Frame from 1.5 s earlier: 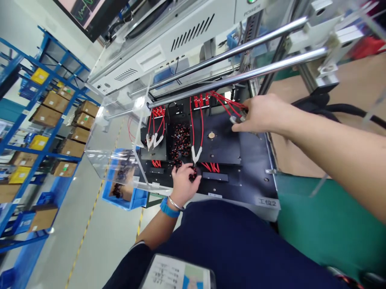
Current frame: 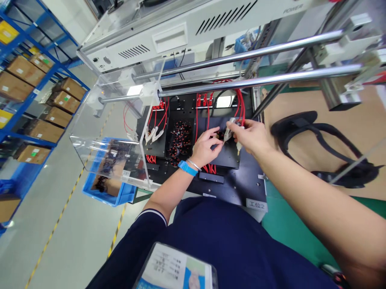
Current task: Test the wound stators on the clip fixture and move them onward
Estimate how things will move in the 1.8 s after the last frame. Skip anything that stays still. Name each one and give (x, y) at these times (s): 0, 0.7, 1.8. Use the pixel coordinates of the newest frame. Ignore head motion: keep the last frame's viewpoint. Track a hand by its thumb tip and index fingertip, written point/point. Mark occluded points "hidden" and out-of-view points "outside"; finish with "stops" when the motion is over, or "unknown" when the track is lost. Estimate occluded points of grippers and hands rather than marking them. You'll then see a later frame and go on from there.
left hand: (221, 144)/(223, 146) (217, 146)/(220, 143) (196, 127)/(194, 130)
right hand: (228, 122)/(232, 126) (242, 111)/(245, 118) (269, 200)/(281, 188)

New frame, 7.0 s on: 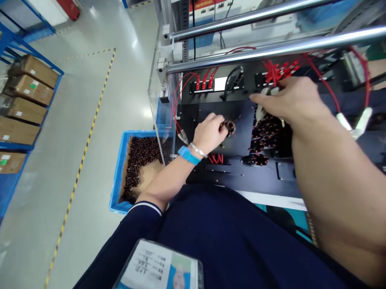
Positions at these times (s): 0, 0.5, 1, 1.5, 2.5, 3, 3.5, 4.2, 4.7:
copper-wound stator: hidden hidden (264, 156) (225, 123) (227, 123) (227, 123) (224, 123) stops
bunch of white test clips on red leads: (265, 104) (263, 106) (273, 102) (259, 110) (244, 117) (242, 120) stops
white test clip on red leads: (183, 137) (183, 137) (183, 137) (183, 137) (183, 137) (183, 137) (184, 136) (201, 127) (204, 126)
left hand: (220, 130)/(222, 130) (218, 168)/(218, 162) (263, 160)/(257, 157) (227, 137)/(226, 124) (232, 132)/(231, 136) (231, 132)/(231, 135) (194, 135)/(181, 127) (207, 124)/(195, 122) (209, 121)/(201, 121)
right hand: (246, 100)/(264, 100) (244, 101)/(261, 102) (253, 98)/(266, 100) (244, 103)/(255, 105) (242, 103)/(249, 112) unknown

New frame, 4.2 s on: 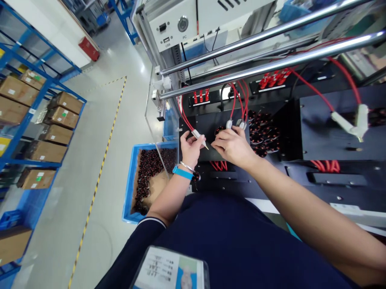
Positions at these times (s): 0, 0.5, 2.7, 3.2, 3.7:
white test clip on red leads: (199, 138) (201, 137) hidden (189, 137) (189, 137)
clear acrylic sliding cover: (350, 128) (350, 128) hidden (239, 145) (316, 134)
left hand: (203, 135)/(194, 133) (205, 132)/(199, 132) (203, 196)/(202, 211) (208, 222)/(181, 226) (373, 110)/(334, 109)

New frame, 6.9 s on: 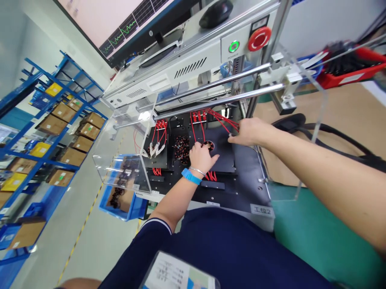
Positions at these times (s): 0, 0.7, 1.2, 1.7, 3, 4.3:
copper-wound stator: (209, 146) (208, 147) (208, 147) (207, 148) (207, 147) (201, 151)
bunch of white test clips on red leads: hidden (232, 137) (231, 143) (221, 143) stops
left hand: (220, 155)/(211, 147) (195, 156)/(194, 142) (210, 154)/(208, 145) (207, 153)/(209, 154) (209, 153)/(210, 154) (195, 168)/(192, 173)

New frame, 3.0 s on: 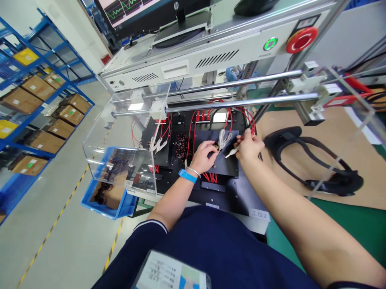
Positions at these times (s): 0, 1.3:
copper-wound stator: (215, 148) (206, 150)
left hand: (216, 153)/(217, 154) (197, 167)/(193, 172)
right hand: (248, 129)/(246, 136) (208, 152)/(207, 155)

